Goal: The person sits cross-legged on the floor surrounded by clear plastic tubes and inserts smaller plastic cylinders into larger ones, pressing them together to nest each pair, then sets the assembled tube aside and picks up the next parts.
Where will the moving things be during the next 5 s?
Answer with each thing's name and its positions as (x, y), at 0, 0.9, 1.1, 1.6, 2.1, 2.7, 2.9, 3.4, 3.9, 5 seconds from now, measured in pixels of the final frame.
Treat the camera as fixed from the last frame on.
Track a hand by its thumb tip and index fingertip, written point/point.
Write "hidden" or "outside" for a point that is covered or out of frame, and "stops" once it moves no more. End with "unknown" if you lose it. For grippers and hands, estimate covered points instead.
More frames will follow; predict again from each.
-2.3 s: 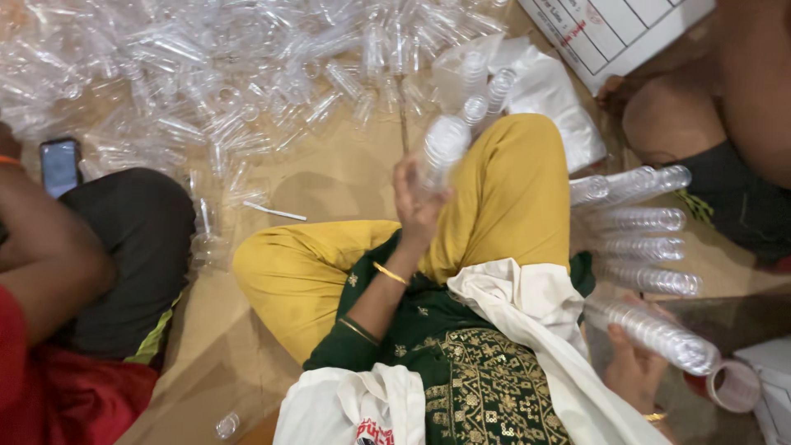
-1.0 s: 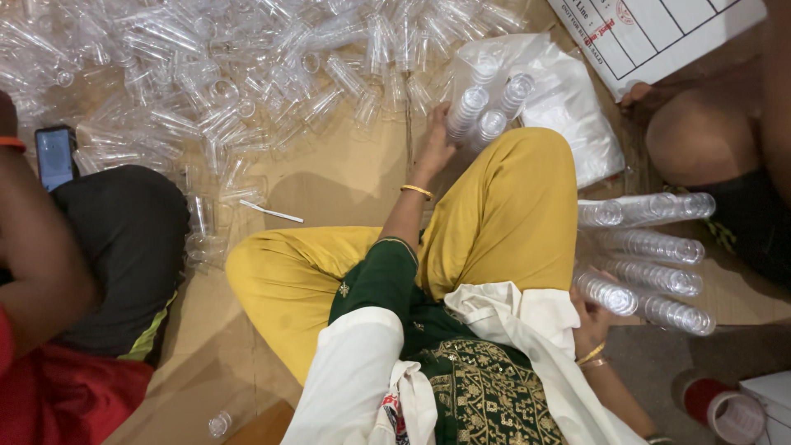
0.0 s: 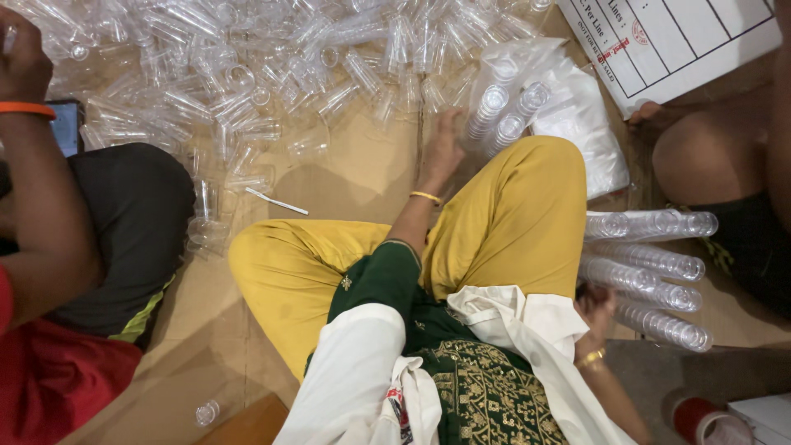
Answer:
stack of nested clear plastic cups: hidden hidden hidden (388, 166) (416, 150) (395, 169) (400, 163) (415, 153) (393, 165) (395, 160)
left hand: (455, 132)/(460, 95) (405, 131)/(401, 101) (383, 144)/(377, 122) (381, 160)/(383, 147) (346, 153)/(340, 122) (393, 165)/(377, 151) (369, 155)/(366, 148) (370, 164)/(356, 147) (360, 148)/(362, 144) (385, 148)/(380, 130)
right hand: (570, 292)/(605, 271) (552, 317)/(570, 311) (512, 291)/(524, 288) (389, 170)/(384, 152) (407, 154)/(412, 132) (389, 192)/(407, 140) (406, 162)/(407, 152) (429, 141)/(404, 144) (398, 173)/(403, 154) (389, 178)/(403, 148)

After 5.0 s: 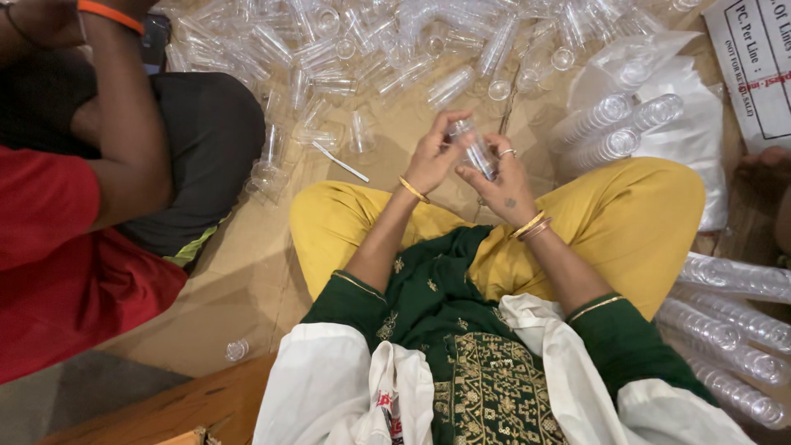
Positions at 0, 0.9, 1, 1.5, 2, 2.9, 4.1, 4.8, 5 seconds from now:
stack of nested clear plastic cups: (475, 151) (486, 148) (483, 149) (464, 150) (475, 150) (491, 132) (463, 142) (465, 144) (466, 149)
left hand: (468, 136)/(466, 114) (419, 134)/(412, 106) (417, 114)/(406, 92) (451, 135)/(433, 115) (409, 116)/(387, 105) (261, 200)/(248, 195) (461, 141)/(436, 102) (449, 164)/(445, 119) (446, 173)/(444, 127)
right hand: (465, 169)/(486, 140) (490, 149)/(487, 139) (485, 152)/(484, 141) (456, 176)/(477, 140) (462, 167)/(485, 140) (481, 151)/(500, 130) (464, 172)/(485, 135) (501, 177)/(540, 116) (509, 173)/(550, 115)

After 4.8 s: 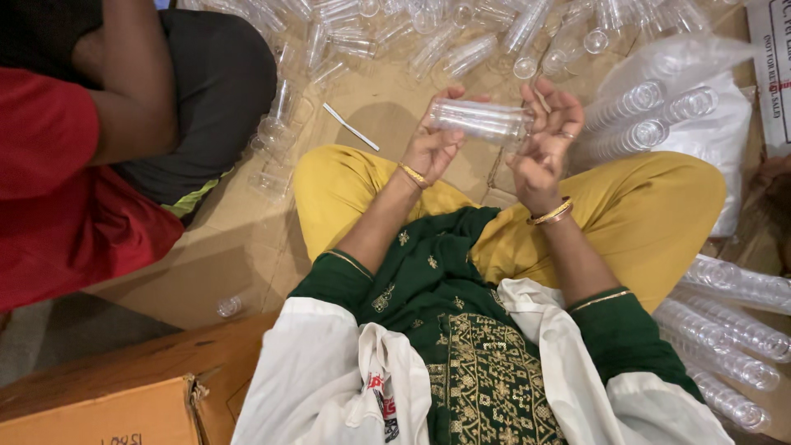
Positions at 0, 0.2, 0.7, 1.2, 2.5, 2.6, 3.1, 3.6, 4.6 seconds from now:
stack of nested clear plastic cups: (480, 120) (480, 125) (464, 127) (452, 108) (508, 81) (521, 107) (541, 103) (497, 123) (454, 147)
left hand: (461, 139)/(461, 92) (456, 148)/(460, 100) (452, 150)/(460, 98) (456, 119)/(458, 91) (498, 111)/(486, 65) (508, 147)/(503, 92) (440, 63)/(446, 41) (435, 72)/(419, 41) (461, 142)/(443, 110)
right hand: (513, 158)/(562, 97) (521, 155)/(572, 98) (505, 154)/(559, 105) (527, 143)/(572, 96) (506, 140)/(547, 97) (513, 131)/(555, 93) (558, 114)/(554, 97) (481, 146)/(505, 109) (446, 173)/(466, 134)

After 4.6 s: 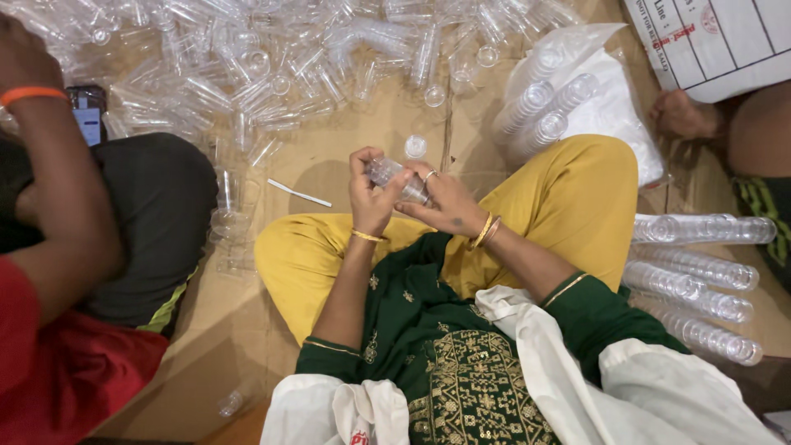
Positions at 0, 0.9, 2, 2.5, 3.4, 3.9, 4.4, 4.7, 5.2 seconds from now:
stack of nested clear plastic cups: (400, 182) (393, 178) (424, 169) (497, 115) (441, 132) (411, 134) (416, 132) (388, 119) (444, 135)
left hand: (405, 175)/(380, 152) (389, 172)/(385, 161) (414, 173)/(411, 151) (439, 166)/(417, 127) (329, 126)/(345, 107) (406, 141)/(401, 116) (440, 158)/(436, 122) (420, 142)/(401, 113) (447, 168)/(428, 122)
right hand: (401, 208)/(407, 166) (399, 209)/(405, 159) (444, 155)/(417, 168) (530, 112)/(474, 111) (434, 154)/(452, 126) (426, 169)/(444, 128) (431, 163)/(453, 115) (427, 169)/(449, 111) (430, 160)/(439, 121)

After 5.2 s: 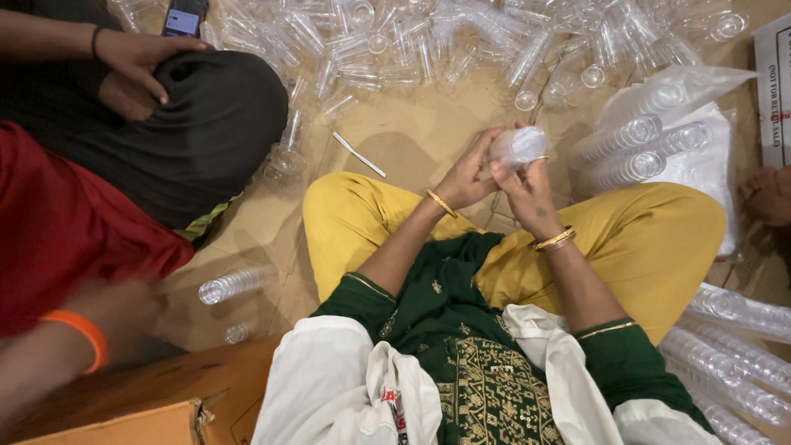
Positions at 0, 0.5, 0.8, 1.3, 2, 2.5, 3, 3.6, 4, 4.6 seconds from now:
stack of nested clear plastic cups: (518, 147) (547, 131) (501, 136) (482, 137) (487, 141) (598, 267) outside outside (756, 440) (769, 441)
left hand: (508, 180)/(505, 129) (500, 182)/(502, 122) (491, 152)/(487, 113) (454, 130)/(473, 108) (500, 168)/(499, 128) (481, 170)/(466, 113) (465, 159)/(452, 123) (459, 158)/(448, 124) (459, 158)/(448, 126) (462, 157)/(453, 128)
right hand: (496, 167)/(517, 132) (514, 155)/(529, 132) (492, 168)/(528, 130) (501, 175)/(548, 135) (486, 178)/(518, 136) (536, 250)/(600, 230) outside (708, 402)/(726, 403) (675, 396)/(675, 392) outside

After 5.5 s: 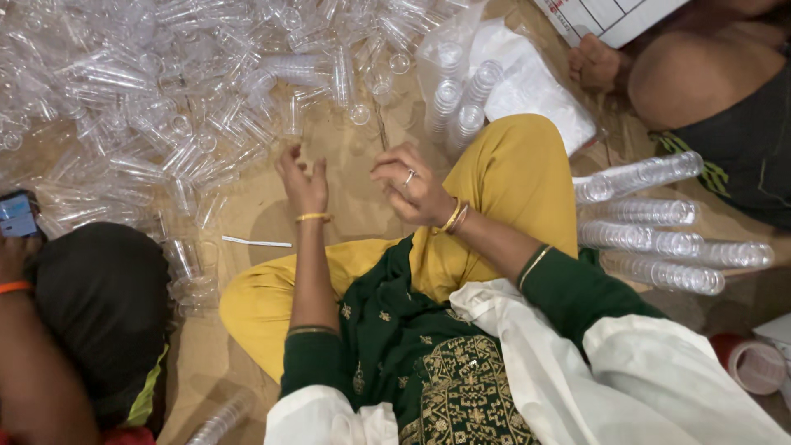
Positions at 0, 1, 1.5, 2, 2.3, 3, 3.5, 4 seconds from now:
short stack of clear plastic cups: (342, 77) (341, 83) (332, 183) (345, 162) (316, 180) (314, 178) (293, 179) (292, 176)
left hand: (324, 160)/(299, 144) (361, 129)/(360, 113) (345, 185)/(345, 181) (314, 168)/(312, 158) (339, 172)/(326, 156) (349, 180)/(321, 143) (340, 190)/(301, 145) (331, 183)/(293, 145)
right hand: (383, 186)/(374, 175) (379, 182)/(370, 165) (363, 186)/(367, 138) (385, 152)/(391, 150) (379, 178)/(377, 126) (369, 193)/(375, 137) (372, 191)/(376, 149) (368, 191)/(376, 150)

